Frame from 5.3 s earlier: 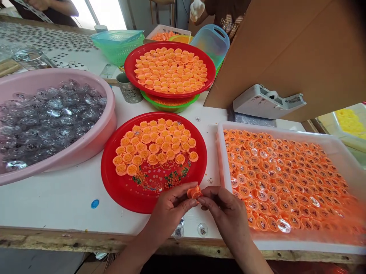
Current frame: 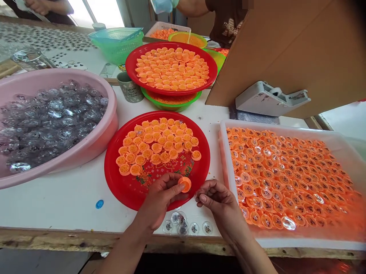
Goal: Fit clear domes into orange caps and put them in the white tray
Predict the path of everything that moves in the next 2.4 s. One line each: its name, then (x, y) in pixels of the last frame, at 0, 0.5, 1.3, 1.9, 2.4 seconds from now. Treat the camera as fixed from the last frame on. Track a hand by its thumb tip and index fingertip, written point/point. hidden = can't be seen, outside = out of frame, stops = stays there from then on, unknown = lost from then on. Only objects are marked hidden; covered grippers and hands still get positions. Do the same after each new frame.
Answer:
orange cap: (184, 184) (195, 189) (200, 197) (203, 197) (203, 201)
clear dome: (198, 196) (200, 195) (201, 204) (204, 205) (205, 206)
left hand: (185, 182)/(183, 178) (195, 182)/(196, 179) (201, 208)/(202, 187) (207, 210)/(206, 191) (201, 199)/(206, 189)
right hand: (200, 196)/(203, 191) (199, 190)/(201, 188) (205, 202)/(207, 205) (208, 204)/(210, 206) (208, 207)/(211, 209)

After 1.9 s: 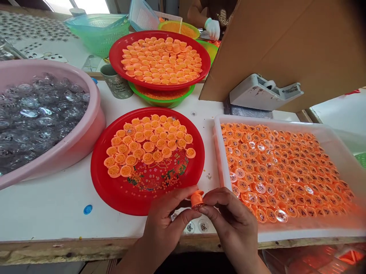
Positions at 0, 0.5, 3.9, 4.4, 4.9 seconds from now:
orange cap: (197, 199) (197, 202) (364, 196) (355, 193) hidden
left hand: (201, 212)/(200, 192) (194, 200)/(200, 190) unknown
right hand: (202, 206)/(204, 208) (202, 208)/(206, 210) (362, 192)/outside (354, 191)/(358, 188) (322, 211)/(308, 202)

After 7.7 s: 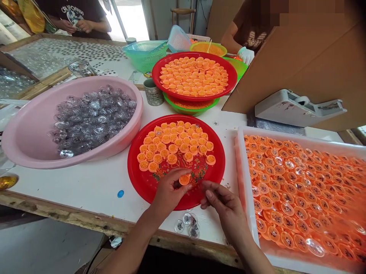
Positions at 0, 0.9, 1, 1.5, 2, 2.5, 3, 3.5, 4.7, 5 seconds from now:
orange cap: (185, 180) (199, 190) (201, 191) (204, 192) (205, 194) (206, 182) (332, 165) hidden hidden hidden
clear dome: (203, 188) (202, 195) (203, 196) (204, 196) (205, 198) hidden hidden hidden hidden hidden
orange cap: (210, 160) (210, 160) (210, 160) (210, 160) (210, 160) (210, 160) (210, 160) (212, 159) (187, 184) (187, 184)
clear dome: hidden hidden hidden hidden hidden hidden hidden hidden (199, 221) (201, 232)
left hand: (192, 184)/(192, 171) (201, 186)/(203, 181) (203, 189)/(206, 182) (204, 197)/(209, 187) (203, 198)/(204, 188) (208, 183)/(199, 176) unknown
right hand: (206, 192)/(202, 186) (202, 192)/(203, 195) (204, 192)/(205, 194) (209, 196)/(207, 196) (210, 198)/(209, 195) (206, 191)/(203, 184) (332, 153)/(326, 154) (288, 185)/(282, 179) (204, 219)/(198, 215) (205, 229)/(193, 223)

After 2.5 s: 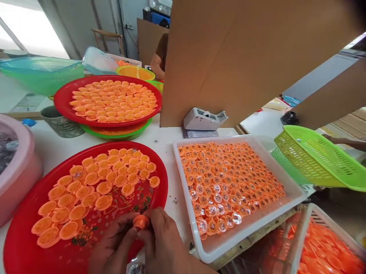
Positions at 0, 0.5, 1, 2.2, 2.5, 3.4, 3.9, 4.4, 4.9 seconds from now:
orange cap: (141, 222) (231, 157) hidden hidden hidden hidden hidden hidden hidden
orange cap: (154, 182) (154, 182) (156, 183) (127, 232) (127, 232) (132, 240) (144, 243) (148, 239) (148, 239)
clear dome: hidden hidden hidden (148, 272) outside (150, 269) (149, 251) (152, 241) (154, 241)
right hand: (143, 233)/(138, 225) (228, 149)/(227, 150) (209, 185)/(207, 181) (154, 264)/(145, 264) outside (151, 268)/(154, 255) (150, 257)/(153, 250) (152, 245)/(154, 236) (153, 242)/(152, 238)

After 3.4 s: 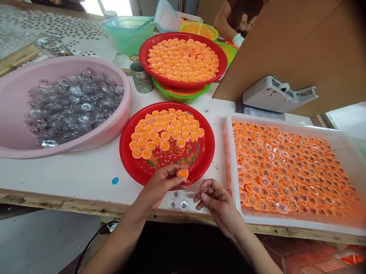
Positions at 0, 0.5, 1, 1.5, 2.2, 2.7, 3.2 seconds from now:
orange cap: (183, 174) (192, 179) (195, 178) (195, 178) (199, 171) stops
clear dome: (200, 195) (201, 184) (205, 179) (204, 180) (206, 177) (203, 175) (203, 173)
left hand: (189, 177)/(189, 169) (195, 184)/(197, 172) (200, 184)/(200, 172) (200, 183)/(200, 172) (205, 175)/(203, 163) (204, 175)/(201, 168) (203, 175)/(200, 165)
right hand: (202, 194)/(202, 189) (203, 187)/(204, 185) (206, 180)/(207, 176) (204, 180)/(203, 178) (206, 176)/(206, 173) (203, 174)/(207, 173) (208, 176)/(210, 170)

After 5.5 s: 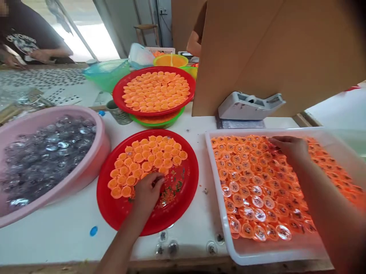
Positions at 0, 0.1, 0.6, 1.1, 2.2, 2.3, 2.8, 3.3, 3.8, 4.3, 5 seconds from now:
orange cap: (164, 171) (164, 171) (163, 187) (149, 224) (170, 247) (172, 247) (177, 245) (171, 245) (175, 246) (173, 246) (182, 245)
clear dome: hidden hidden hidden (164, 243) (187, 256) (187, 256) (190, 250) (192, 251) (189, 254) (191, 258) (183, 256)
left hand: (162, 176)/(164, 175) (162, 174)/(163, 169) (165, 189)/(163, 187) (158, 227)/(161, 222) (177, 269)/(179, 238) (180, 267)/(182, 237) (184, 265)/(186, 237) (176, 259)/(176, 238) (174, 254)/(176, 242) (169, 248)/(173, 239) (184, 257)/(192, 234)

